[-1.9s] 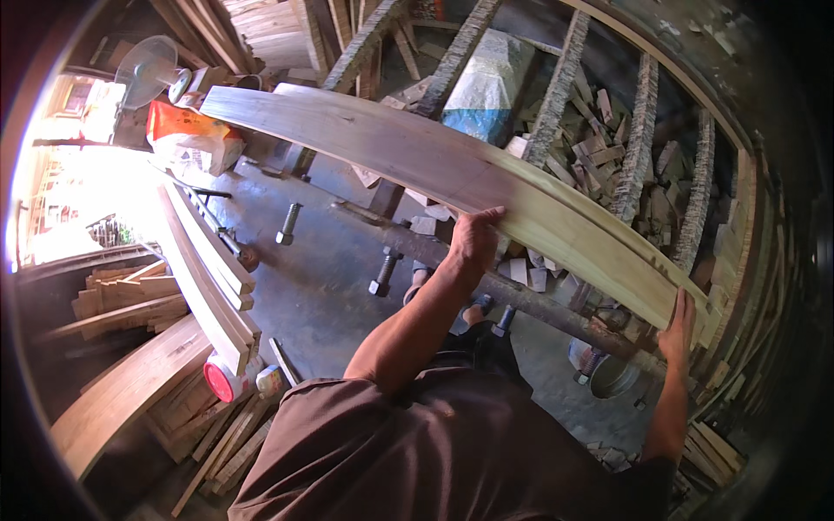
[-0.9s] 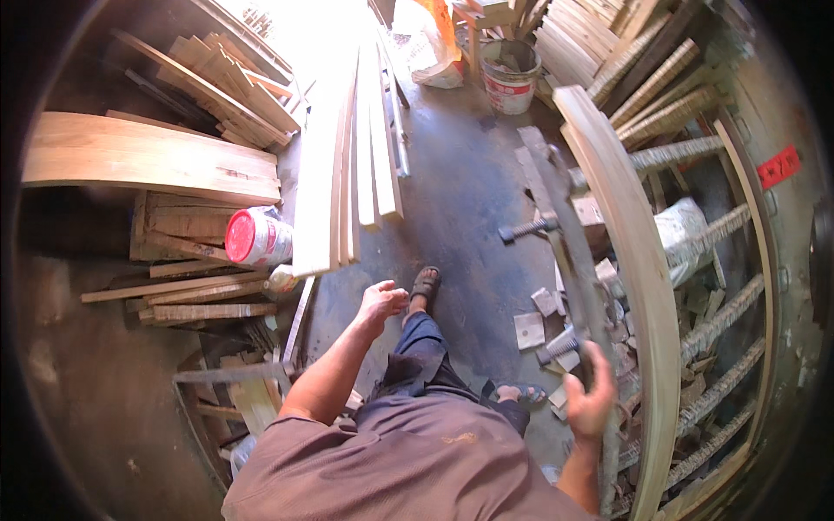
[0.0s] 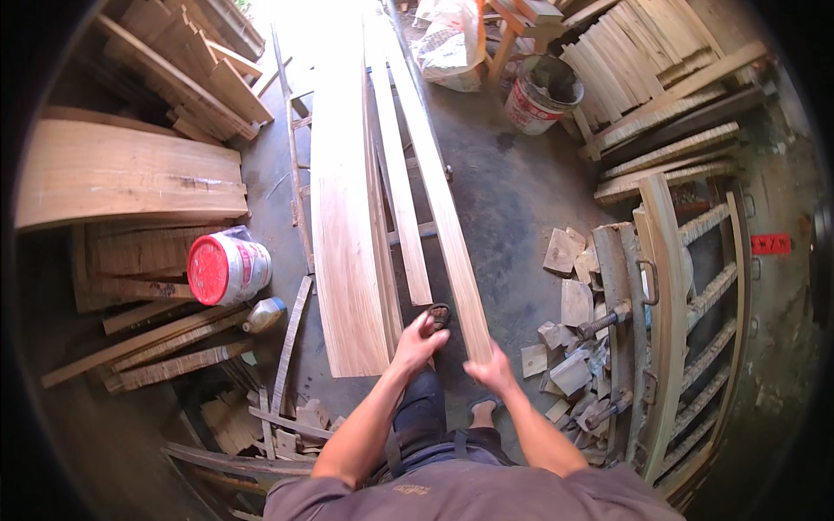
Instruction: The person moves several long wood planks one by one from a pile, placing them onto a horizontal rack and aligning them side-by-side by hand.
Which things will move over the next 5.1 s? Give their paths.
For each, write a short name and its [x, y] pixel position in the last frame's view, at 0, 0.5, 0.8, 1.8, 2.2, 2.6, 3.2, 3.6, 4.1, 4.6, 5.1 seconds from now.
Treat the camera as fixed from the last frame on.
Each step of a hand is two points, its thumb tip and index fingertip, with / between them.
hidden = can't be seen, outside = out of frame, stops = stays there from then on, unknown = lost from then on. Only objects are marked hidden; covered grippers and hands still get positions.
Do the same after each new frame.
narrow wood plank: [434, 182] [495, 350] [534, 388] [668, 396] [669, 419] [676, 408] [684, 365] [673, 327] [696, 364] stops
narrow wood plank: [397, 176] [397, 176] [397, 176] [397, 176] [397, 176] [397, 176] [397, 176] [397, 176] [397, 176] [398, 173] [480, 276]
left hand: [445, 334]/[428, 313] [466, 318]/[487, 315] [522, 387]/[555, 365] [679, 403]/[678, 390] [695, 388]/[695, 384] [690, 406]/[691, 406] [709, 397]/[703, 374] [606, 441]/[594, 423] [469, 338]/[427, 328] [432, 296]/[419, 297] [476, 379]/[484, 384]
right hand: [469, 365]/[478, 338] [512, 520]/[546, 497] [541, 519]/[573, 507] outside outside [658, 495]/[682, 484] [675, 451]/[690, 437] [672, 429]/[677, 425] [685, 427]/[702, 409] [490, 348]/[489, 319] [514, 411]/[519, 389]

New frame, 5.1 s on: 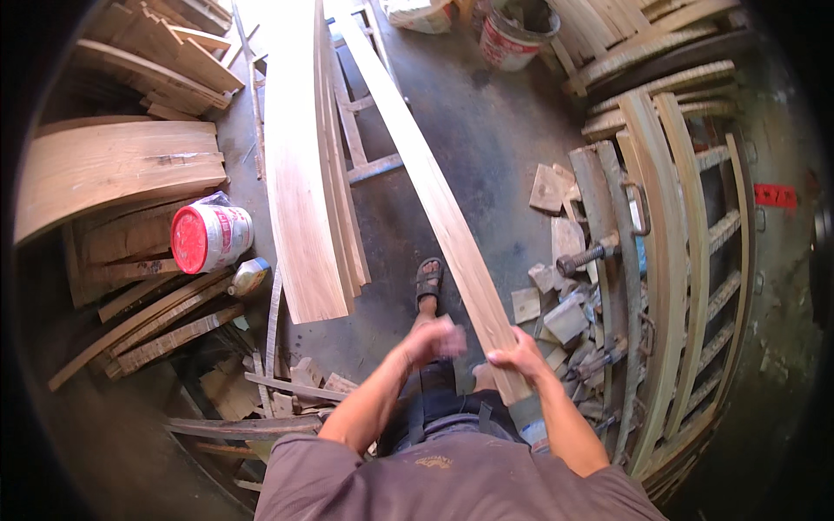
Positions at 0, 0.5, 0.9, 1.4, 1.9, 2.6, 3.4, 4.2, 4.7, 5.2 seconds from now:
narrow wood plank: [437, 202] [480, 289] [586, 355] [654, 372] [671, 359] [687, 347] [664, 318] [682, 318] [632, 325] [649, 348]
left hand: [448, 320]/[460, 326] [462, 273]/[474, 266] [588, 365]/[592, 361] [669, 336]/[666, 337] [673, 342]/[674, 345] [688, 355]/[683, 351] [673, 389]/[680, 371] [677, 345]/[688, 338] [674, 284]/[666, 281] [674, 268]/[664, 271]
right hand: [490, 357]/[498, 332] [536, 466]/[547, 439] [591, 464]/[624, 448] [650, 458]/[663, 453] [665, 433]/[684, 426] [668, 432]/[688, 420] [659, 418]/[657, 403] [660, 422]/[670, 412] [655, 420]/[660, 414] [668, 399]/[680, 391]

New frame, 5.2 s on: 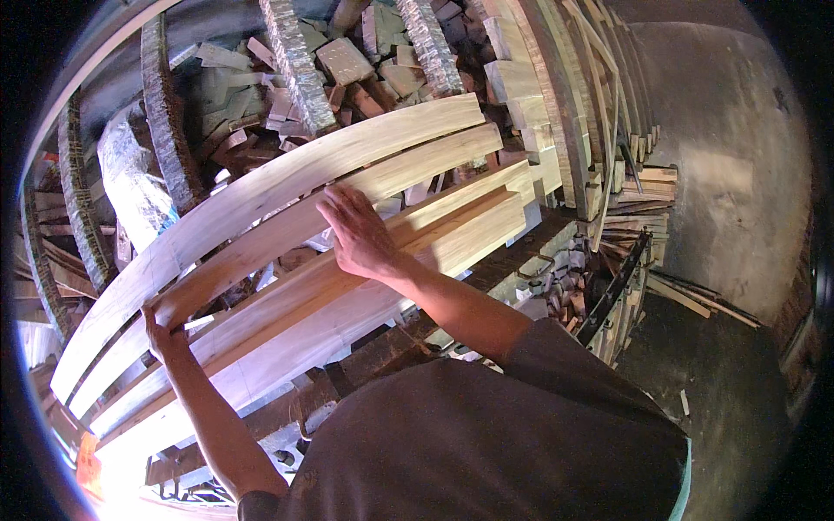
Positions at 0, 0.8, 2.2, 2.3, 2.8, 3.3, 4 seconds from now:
narrow wood plank: [248, 202] [248, 202] [248, 202] [248, 202] [248, 202] [163, 263] [168, 294]
narrow wood plank: [267, 241] [240, 313] [178, 450] [171, 408] [186, 299] [194, 304] [197, 314]
left hand: [142, 305]/[155, 296] [141, 447]/[130, 402] [188, 480]/[168, 457] [165, 444]/[156, 416] [175, 310]/[189, 312] [126, 271]/[111, 260] [178, 304]/[154, 290]
right hand: [338, 234]/[322, 205] [353, 262]/[325, 248] [399, 319]/[347, 300] [397, 283]/[355, 258] [395, 204]/[365, 175] [309, 180]/[295, 154] [330, 209]/[317, 176]

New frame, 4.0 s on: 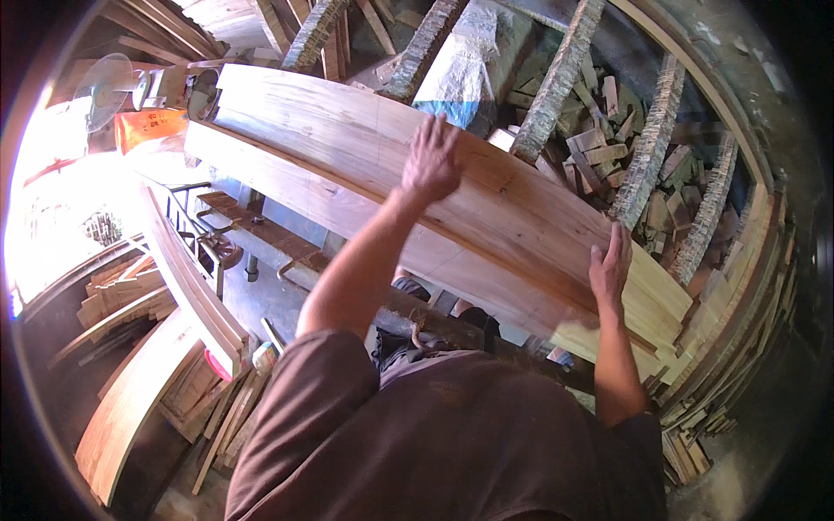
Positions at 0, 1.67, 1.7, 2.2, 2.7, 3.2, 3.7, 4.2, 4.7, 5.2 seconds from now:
long wood plank: [414, 254] [414, 254] [414, 254] [414, 254] [453, 248] [442, 218] [446, 196] stops
long wood plank: [437, 212] [437, 212] [437, 212] [437, 212] [482, 208] [457, 196] [333, 147] stops
narrow wood plank: [469, 150] [553, 197] [553, 197] [543, 143] [513, 133] [370, 80] stops
narrow wood plank: [453, 182] [522, 214] [525, 213] [507, 183] [492, 172] [351, 113] stops
left hand: [461, 163]/[457, 133] [393, 200]/[428, 167] [399, 187]/[436, 153] [461, 94]/[477, 62] [470, 196]/[464, 156] [460, 274]/[460, 243] [418, 320]/[418, 308] [342, 357]/[342, 341] [269, 349]/[262, 339] [281, 393]/[280, 386]
right hand: [597, 249]/[615, 226] [592, 301]/[604, 260] [600, 291]/[613, 250] [616, 207]/[632, 181] [582, 233]/[610, 213] [509, 308]/[529, 281] [504, 319]/[512, 299] [477, 335]/[488, 322] [356, 272]/[364, 250] [285, 174]/[287, 157]

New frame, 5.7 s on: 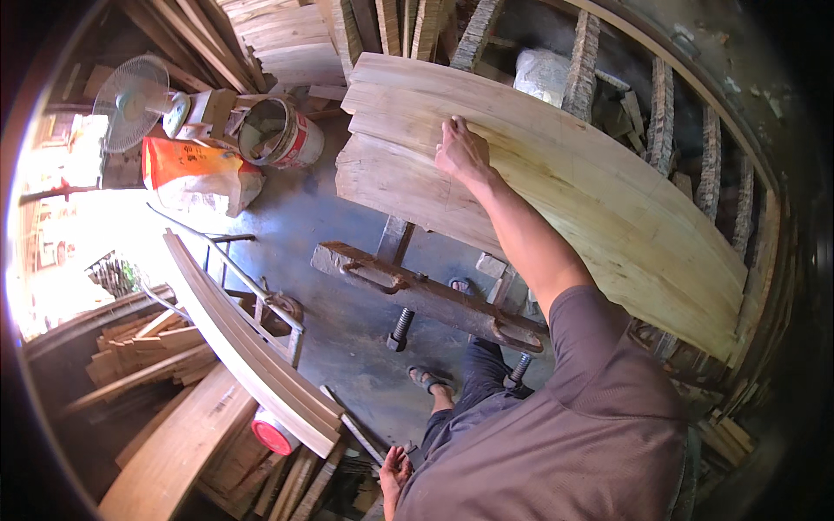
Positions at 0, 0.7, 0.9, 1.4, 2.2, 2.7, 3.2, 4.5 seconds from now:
wide smooth wood board: [235, 358] [235, 358] [235, 358] [248, 360] [253, 381] [244, 402] [262, 402] [258, 396]
left hand: [401, 458]/[391, 447] [395, 446]/[382, 436] [359, 443]/[343, 438] [335, 429]/[340, 423] [318, 442]/[325, 436] [314, 464]/[315, 455] [351, 457]/[354, 448] [338, 403]/[339, 409]
right hand: [444, 145]/[447, 131] [369, 285]/[361, 262] [373, 394]/[363, 381] [352, 420]/[355, 406] [329, 434]/[337, 422] [327, 466]/[336, 462] [360, 462]/[366, 451] [374, 339]/[377, 339]

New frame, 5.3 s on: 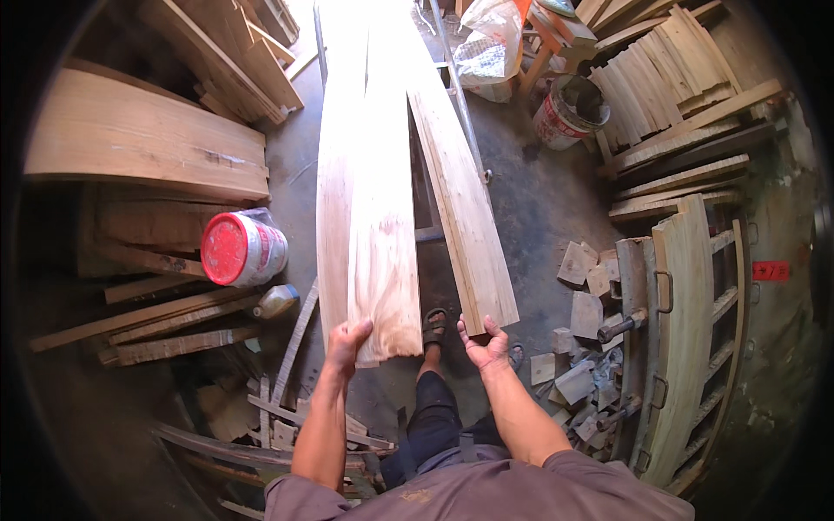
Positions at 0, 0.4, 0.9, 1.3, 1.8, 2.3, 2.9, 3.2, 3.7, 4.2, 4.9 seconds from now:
wide knotty wood board: [383, 182] [400, 238] [438, 229] [534, 314] [517, 343] [544, 431] [613, 408] [658, 403] [683, 414] [677, 415] [709, 404]
wide thick wood board: [456, 182] [436, 186] stops
left hand: [370, 321]/[376, 322] [401, 378]/[401, 375] [448, 391]/[460, 388] [485, 362]/[487, 358] [456, 265]/[468, 267] [491, 309]/[493, 304] [618, 421]/[619, 408] [667, 438]/[662, 426] [676, 439]/[670, 435] [684, 428]/[675, 426] [712, 390]/[708, 392]
right hand: [488, 316]/[478, 309] [473, 335]/[454, 345] [486, 388]/[478, 376] [612, 472]/[600, 439] outside/[581, 505] outside outside unknown

